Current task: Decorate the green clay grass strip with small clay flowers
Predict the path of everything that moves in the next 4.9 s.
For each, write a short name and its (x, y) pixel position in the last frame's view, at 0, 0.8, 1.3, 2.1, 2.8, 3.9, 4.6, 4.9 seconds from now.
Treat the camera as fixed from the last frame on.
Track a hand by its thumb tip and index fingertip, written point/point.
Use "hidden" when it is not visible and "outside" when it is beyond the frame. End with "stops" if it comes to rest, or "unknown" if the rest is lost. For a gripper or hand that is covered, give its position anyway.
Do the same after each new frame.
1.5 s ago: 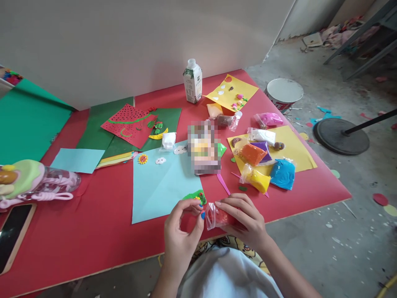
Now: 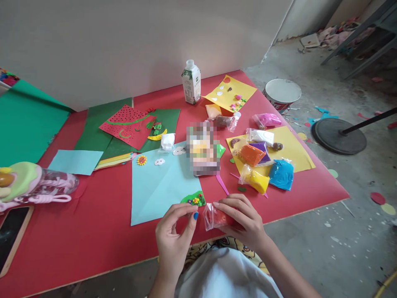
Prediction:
left hand: (194, 213)/(197, 210) (196, 214)/(194, 219) (191, 213)/(196, 207) (191, 212)/(196, 213) (202, 217)/(207, 217) (200, 218)/(206, 223) stops

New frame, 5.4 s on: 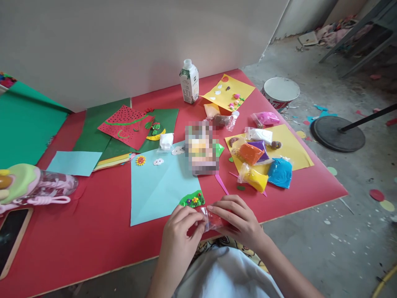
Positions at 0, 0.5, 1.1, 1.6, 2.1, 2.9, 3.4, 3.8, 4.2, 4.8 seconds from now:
clear bag of red clay: (216, 219) (215, 218) (215, 218) (214, 217) (214, 216) (213, 216) (213, 215) (214, 216) (218, 207) (226, 193)
tiny red clay piece: hidden (200, 214) (195, 218) (193, 214) (189, 210) (189, 218) (190, 211) (189, 216) (189, 214) (207, 230)
left hand: (200, 217)/(205, 224) (194, 215)/(199, 212) (191, 217)/(191, 221) (188, 216)/(193, 216) (184, 215)/(188, 204) (187, 217)/(186, 219) (184, 214)/(188, 211) (185, 215)/(188, 216) (185, 216)/(188, 214) (204, 230)/(210, 227)
right hand: (216, 224)/(208, 207) (217, 221)/(209, 204) (216, 221)/(209, 205) (215, 221)/(208, 204) (215, 220)/(207, 202) (214, 220)/(208, 201) (215, 220)/(208, 203) (214, 220)/(207, 202) (216, 211)/(211, 195) (210, 227)/(204, 230)

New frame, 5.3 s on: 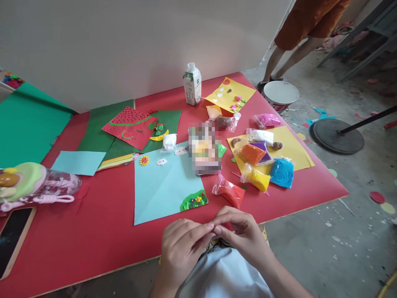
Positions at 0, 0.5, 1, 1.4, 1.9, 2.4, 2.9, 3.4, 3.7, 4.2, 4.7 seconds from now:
tiny red clay piece: (214, 228) (211, 226) (212, 226) (210, 225) (212, 225) (213, 225) (199, 211) (201, 202) (202, 197) (204, 191) (203, 193)
left hand: (209, 230)/(214, 227) (206, 227)/(212, 227) (206, 226)/(213, 225) (204, 225)/(209, 226) (206, 225)/(211, 227) (208, 226)/(213, 222) (195, 210)/(200, 210) (196, 193)/(200, 191) (198, 193)/(202, 191) (198, 193)/(203, 189) (197, 192)/(205, 191)
right hand: (211, 227)/(208, 226) (211, 225)/(206, 223) (210, 224)/(206, 225) (210, 223)/(206, 225) (211, 224)/(207, 223) (211, 225)/(208, 224) (216, 214)/(210, 221) (216, 206)/(204, 198) stops

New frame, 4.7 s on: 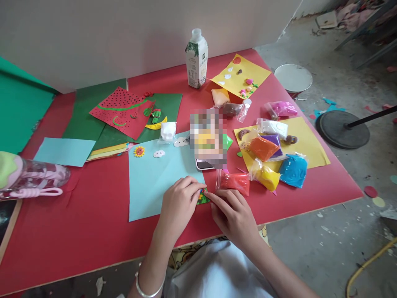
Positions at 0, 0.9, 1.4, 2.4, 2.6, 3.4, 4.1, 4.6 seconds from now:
clear bag of red clay: (234, 182) (234, 182) (234, 182) (234, 182) (234, 182) (226, 184) (232, 191) (230, 194)
left hand: (198, 188)/(206, 188) (197, 190)/(202, 191) (197, 190)/(203, 189) (189, 197)/(202, 191) (188, 200)/(203, 193) (192, 199)/(205, 193) (213, 193)/(221, 192) (215, 196)/(221, 194)
right hand: (215, 204)/(205, 194) (216, 203)/(204, 193) (216, 203)/(205, 194) (214, 203)/(201, 187) (213, 203)/(202, 189) (230, 199)/(231, 179) (238, 198)/(231, 184) (231, 208)/(225, 189)

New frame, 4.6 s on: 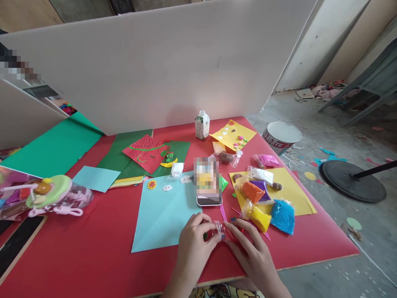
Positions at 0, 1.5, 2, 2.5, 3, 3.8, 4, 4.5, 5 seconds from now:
left hand: (215, 232)/(220, 231) (212, 233)/(218, 237) (202, 225)/(209, 224) (211, 231)/(219, 233) (211, 236)/(219, 237) (197, 227)/(200, 226) (197, 228)/(201, 225) (201, 230)/(209, 225) (200, 228)/(209, 223)
right hand: (229, 247)/(223, 226) (236, 238)/(226, 226) (238, 235)/(229, 224) (237, 238)/(228, 225) (237, 239)/(228, 227) (227, 226)/(224, 214) (217, 213)/(215, 205) (220, 240)/(205, 226) (218, 243)/(205, 226)

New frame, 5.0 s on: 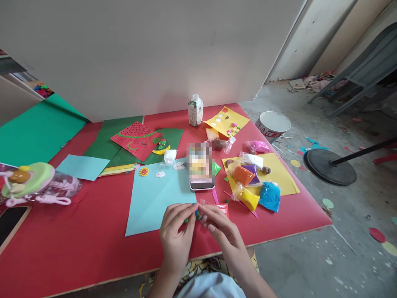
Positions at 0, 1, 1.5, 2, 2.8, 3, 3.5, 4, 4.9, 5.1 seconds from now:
clear bag of red clay: (217, 211) (217, 211) (217, 211) (217, 203) (222, 201) stops
tiny red clay piece: (198, 209) (200, 215) (208, 223) (200, 220) (204, 219) (204, 220) (202, 222) (203, 222) stops
left hand: (191, 210)/(200, 204) (194, 214)/(202, 212) (201, 224)/(211, 220) (197, 218)/(197, 222) (197, 220)/(201, 216) (197, 222)/(203, 218) (197, 221)/(203, 219) (198, 221)/(202, 220) stops
right hand: (209, 222)/(196, 208) (212, 219)/(206, 216) (207, 221)/(208, 222) (214, 215)/(211, 215) (208, 218)/(203, 216) (202, 217)/(198, 219) (203, 219)/(200, 223) (203, 219)/(202, 223) (211, 222)/(208, 228) (211, 222)/(207, 226)

